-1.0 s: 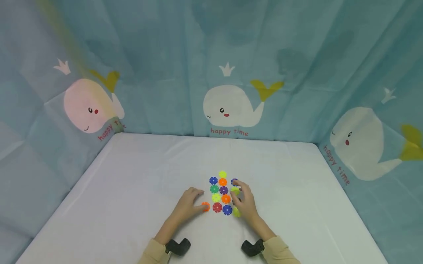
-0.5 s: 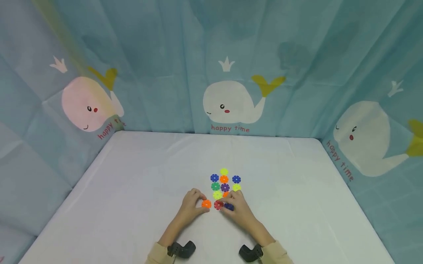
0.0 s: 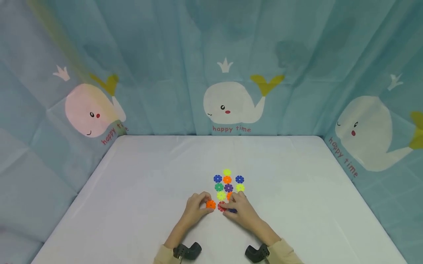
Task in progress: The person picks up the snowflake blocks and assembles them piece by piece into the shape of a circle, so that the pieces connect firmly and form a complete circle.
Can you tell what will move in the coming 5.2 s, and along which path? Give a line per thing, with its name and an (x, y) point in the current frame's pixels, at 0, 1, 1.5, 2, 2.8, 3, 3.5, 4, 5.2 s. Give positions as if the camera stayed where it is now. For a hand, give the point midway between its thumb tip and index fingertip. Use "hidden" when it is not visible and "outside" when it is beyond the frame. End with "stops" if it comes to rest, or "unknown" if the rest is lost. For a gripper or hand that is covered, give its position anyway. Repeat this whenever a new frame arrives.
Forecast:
orange snowflake block: (211, 205) (209, 199) (205, 194) (210, 187) (219, 187) stops
red snowflake block: (222, 206) (221, 226) (222, 219) (225, 206) (229, 187) (231, 187) (230, 189) (229, 188) (226, 187)
left hand: (208, 207) (205, 202) (204, 198) (206, 190) (216, 190) stops
right hand: (218, 212) (212, 230) (217, 223) unknown

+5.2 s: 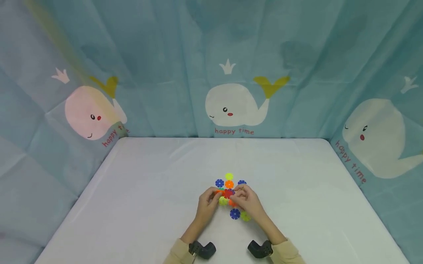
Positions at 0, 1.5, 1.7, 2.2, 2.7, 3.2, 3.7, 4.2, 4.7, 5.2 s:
orange snowflake block: (220, 193) (217, 190) (219, 191) (221, 192) (222, 195) (223, 195) (221, 198) (216, 199) (223, 205) (224, 210)
red snowflake block: (227, 194) (224, 191) (226, 192) (227, 194) (229, 196) (230, 196) (226, 199) (224, 198) (226, 200) (227, 204)
blue snowflake block: (235, 214) (235, 192) (234, 193) (235, 193) (237, 196) (237, 195) (232, 196) (231, 195) (230, 193) (230, 196)
yellow snowflake block: (245, 216) (245, 216) (245, 216) (245, 216) (245, 216) (245, 216) (245, 216) (245, 216) (246, 213) (244, 194)
left hand: (218, 195) (215, 192) (217, 193) (218, 194) (221, 198) stops
right hand: (227, 198) (234, 193) (234, 195) (234, 195) (235, 197) (235, 196) (231, 198) (245, 210) (242, 217) (237, 199)

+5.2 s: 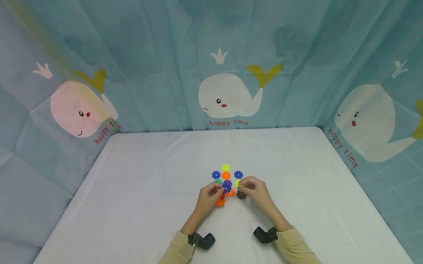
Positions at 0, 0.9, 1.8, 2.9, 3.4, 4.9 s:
yellow snowflake block: (241, 186) (234, 189) (233, 190) stops

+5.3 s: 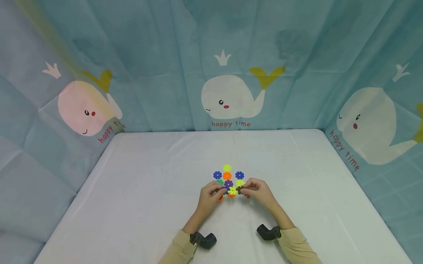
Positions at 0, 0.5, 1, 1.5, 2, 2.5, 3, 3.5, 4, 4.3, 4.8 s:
orange snowflake block: (220, 199) (219, 202) (219, 203) (218, 206) (218, 211) (215, 217) (217, 214) stops
red snowflake block: hidden hidden hidden (220, 201) (219, 205) (215, 210) stops
blue snowflake block: (225, 191) (225, 193) (225, 193) (225, 194) (220, 198) (215, 202) stops
yellow snowflake block: (233, 191) (232, 191) (233, 191) (232, 191) (226, 193) (219, 195) stops
brown snowflake block: (240, 190) (239, 190) (239, 190) (237, 188) (231, 188) (224, 189) stops
yellow snowflake block: hidden hidden hidden hidden hidden hidden (221, 196) (221, 196) (221, 196) (223, 200) (231, 190)
right hand: (238, 192) (238, 192) (237, 192) (235, 188) (232, 190) (223, 189) (221, 195) (219, 199) (218, 202) (216, 204) (224, 195)

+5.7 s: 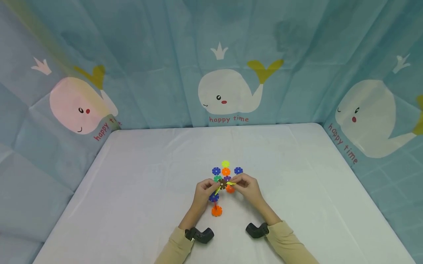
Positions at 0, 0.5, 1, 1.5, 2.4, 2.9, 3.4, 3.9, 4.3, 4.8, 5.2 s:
orange snowflake block: (217, 211) (216, 213) (216, 215) (220, 218) (228, 226) (225, 221) (223, 220) (224, 217) (224, 218) (225, 219) (221, 219)
red snowflake block: (215, 205) (215, 206) (215, 209) (218, 211) (224, 220) (221, 216) (220, 214) stops
blue snowflake block: (213, 197) (213, 198) (214, 200) (216, 202) (219, 211) (217, 208) (216, 206) stops
yellow snowflake block: (217, 190) (217, 190) (218, 192) (219, 194) (222, 201) (219, 199) stops
brown snowflake block: (223, 184) (222, 185) (223, 187) (224, 188) (225, 196) (223, 193) stops
orange snowflake block: (230, 189) (230, 189) (230, 189) (230, 189) (230, 189) (230, 189) (231, 192) (235, 187) (236, 183) stops
left hand: (215, 188) (214, 187) (215, 190) (216, 192) (221, 195) (218, 192) stops
right hand: (228, 185) (228, 186) (230, 191) (230, 192) (228, 191) (227, 193) (226, 195) (232, 187) (236, 184) stops

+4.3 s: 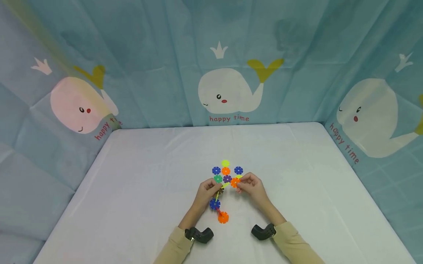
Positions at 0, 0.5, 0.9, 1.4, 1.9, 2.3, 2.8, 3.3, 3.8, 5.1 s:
orange snowflake block: (223, 218) (224, 219) (221, 219) (218, 219) (218, 220) (218, 219) (216, 220) (215, 221) (218, 225) (220, 228)
red snowflake block: (219, 213) (220, 214) (217, 213) (215, 213) (216, 213) (215, 213) (214, 214) (213, 214) (216, 218) (214, 224)
blue snowflake block: (215, 205) (216, 206) (213, 205) (212, 205) (213, 205) (213, 205) (212, 206) (212, 205) (213, 210) (207, 218)
yellow snowflake block: (217, 196) (218, 197) (217, 197) (216, 197) (217, 198) (216, 198) (216, 198) (215, 198) (217, 200) (205, 208)
brown snowflake block: (221, 190) (222, 191) (221, 191) (221, 191) (222, 192) (222, 193) (221, 193) (221, 193) (221, 195) (204, 202)
yellow snowflake block: (225, 185) (226, 187) (227, 187) (227, 188) (228, 189) (227, 190) (227, 191) (226, 190) (226, 190) (208, 194)
orange snowflake block: (235, 183) (235, 183) (236, 184) (235, 185) (235, 185) (234, 186) (234, 187) (232, 187) (231, 186) (211, 187)
left hand: (216, 189) (218, 189) (218, 189) (218, 189) (219, 190) (219, 190) (219, 191) (219, 191) (220, 188) (205, 189)
right hand: (235, 184) (235, 184) (235, 184) (234, 185) (234, 185) (234, 187) (232, 188) (231, 188) (229, 186) (214, 188)

